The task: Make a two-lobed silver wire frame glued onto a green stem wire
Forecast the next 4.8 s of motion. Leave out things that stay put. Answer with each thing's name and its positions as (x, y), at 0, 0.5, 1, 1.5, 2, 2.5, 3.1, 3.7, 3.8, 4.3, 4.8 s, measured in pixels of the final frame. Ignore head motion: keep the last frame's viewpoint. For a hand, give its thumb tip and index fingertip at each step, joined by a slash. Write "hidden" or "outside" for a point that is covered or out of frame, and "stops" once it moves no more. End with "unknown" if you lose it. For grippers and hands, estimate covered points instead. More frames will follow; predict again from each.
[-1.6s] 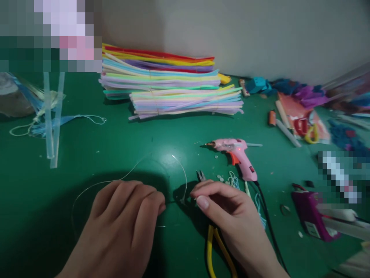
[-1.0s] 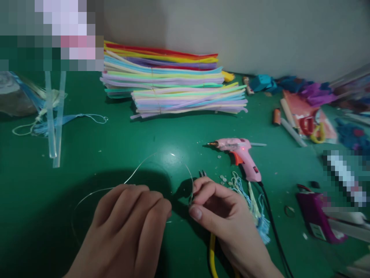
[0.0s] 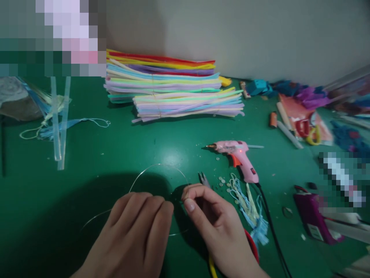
left hand: (160, 223)/(171, 210) (161, 237)/(169, 211) (160, 248)/(170, 217) (161, 246)/(171, 217) (162, 236)/(173, 212) (157, 224)/(175, 206) (164, 233)/(180, 214) (161, 238)/(178, 210) (164, 245)/(178, 210) (166, 266)/(180, 216) (160, 251)/(180, 210)
right hand: (184, 198)/(183, 203) (192, 215)/(189, 206) (200, 204)/(204, 201) (212, 204)/(208, 203) (192, 212)/(190, 206) (188, 208)/(184, 209) (188, 206)/(185, 208) (181, 223)/(183, 204) (184, 221)/(184, 205) (195, 217)/(192, 212) (193, 216)/(193, 213)

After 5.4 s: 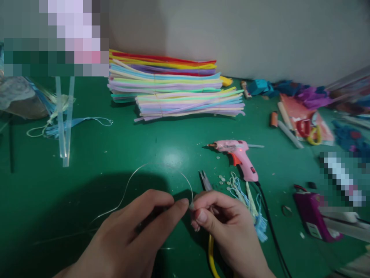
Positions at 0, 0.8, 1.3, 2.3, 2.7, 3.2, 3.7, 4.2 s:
two-lobed silver wire frame with green stem: (154, 188) (152, 182) (147, 180) (143, 184) (136, 193) (136, 201) (137, 200) (135, 204)
left hand: (154, 222)/(185, 205) (155, 208)/(182, 195) (163, 201)/(178, 189) (161, 197)/(169, 188) (160, 226)/(169, 200) (100, 243)/(114, 219) (90, 239)/(90, 209) (77, 228)/(86, 204)
right hand: (191, 211)/(193, 212) (189, 203)/(186, 203) (178, 204)/(179, 192) (178, 203)/(177, 193) (240, 161)/(261, 157) (195, 204)/(199, 192) (110, 254)/(103, 236) (122, 258)/(109, 256)

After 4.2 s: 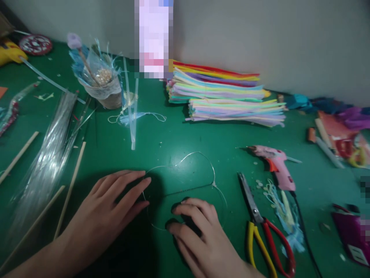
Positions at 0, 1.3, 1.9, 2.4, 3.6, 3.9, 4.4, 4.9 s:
two-lobed silver wire frame with green stem: (182, 191) (195, 174) stops
left hand: (143, 200)/(151, 181) (198, 275)/(197, 255) (186, 223)/(192, 204) (177, 210)/(178, 194) (180, 231)/(193, 218) (177, 231)/(195, 218) stops
right hand: (181, 231)/(170, 228) (211, 219)/(201, 207) (234, 205)/(220, 202) (236, 203)/(226, 200) (217, 220)/(213, 215) stops

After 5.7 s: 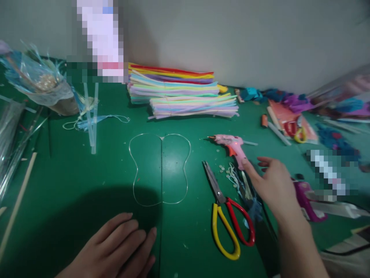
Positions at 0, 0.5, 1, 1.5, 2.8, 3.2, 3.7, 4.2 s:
pink hot glue gun: (234, 146) (236, 147) (266, 149) (219, 185) (200, 222) (204, 217) (273, 251) (215, 222)
left hand: (149, 250)/(159, 235) (149, 249)/(159, 235) (146, 245)/(158, 234) (188, 260)/(197, 220) (203, 234)/(201, 208) (206, 235)/(208, 219) unknown
right hand: (244, 159)/(256, 159) (242, 156)/(243, 155) (263, 165)/(269, 153) (212, 213)/(220, 187) (342, 209)/(326, 195) (236, 239)/(209, 212) (249, 233)/(222, 219) (203, 222)/(198, 216)

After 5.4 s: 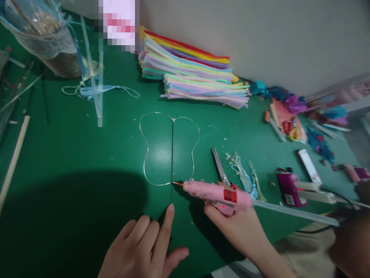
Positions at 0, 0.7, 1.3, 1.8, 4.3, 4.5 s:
pink hot glue gun: (221, 198) (233, 197) (233, 194) (230, 183) hidden (232, 182)
left hand: (177, 241)/(173, 207) (167, 225)/(173, 199) (184, 222)/(189, 194) (169, 227)/(174, 201) (179, 229)/(181, 200) (190, 236)/(188, 203)
right hand: (209, 203)/(216, 208) (211, 200)/(210, 204) (212, 198)/(211, 203) (211, 190)/(198, 178) unknown

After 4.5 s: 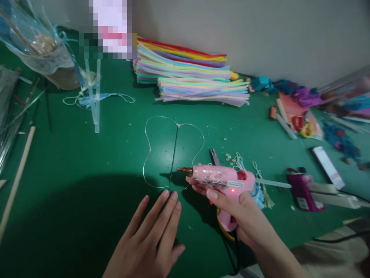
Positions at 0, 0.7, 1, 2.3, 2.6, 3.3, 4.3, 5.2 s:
pink hot glue gun: (227, 185) (231, 182) (232, 180) (223, 180) (223, 180) (226, 180) (220, 179) (220, 180)
left hand: (185, 241)/(183, 207) (183, 232)/(183, 201) (183, 231)/(187, 202) (171, 225)/(173, 195) (170, 225)/(173, 195) (176, 223)/(178, 193) (180, 224)/(181, 193) (182, 223)/(183, 192)
right hand: (205, 188)/(197, 177) (210, 184)/(201, 173) (211, 183)/(202, 172) (203, 183)/(196, 173) (203, 184)/(197, 172) (205, 184)/(197, 174) (200, 187)/(188, 172) (201, 187)/(187, 175)

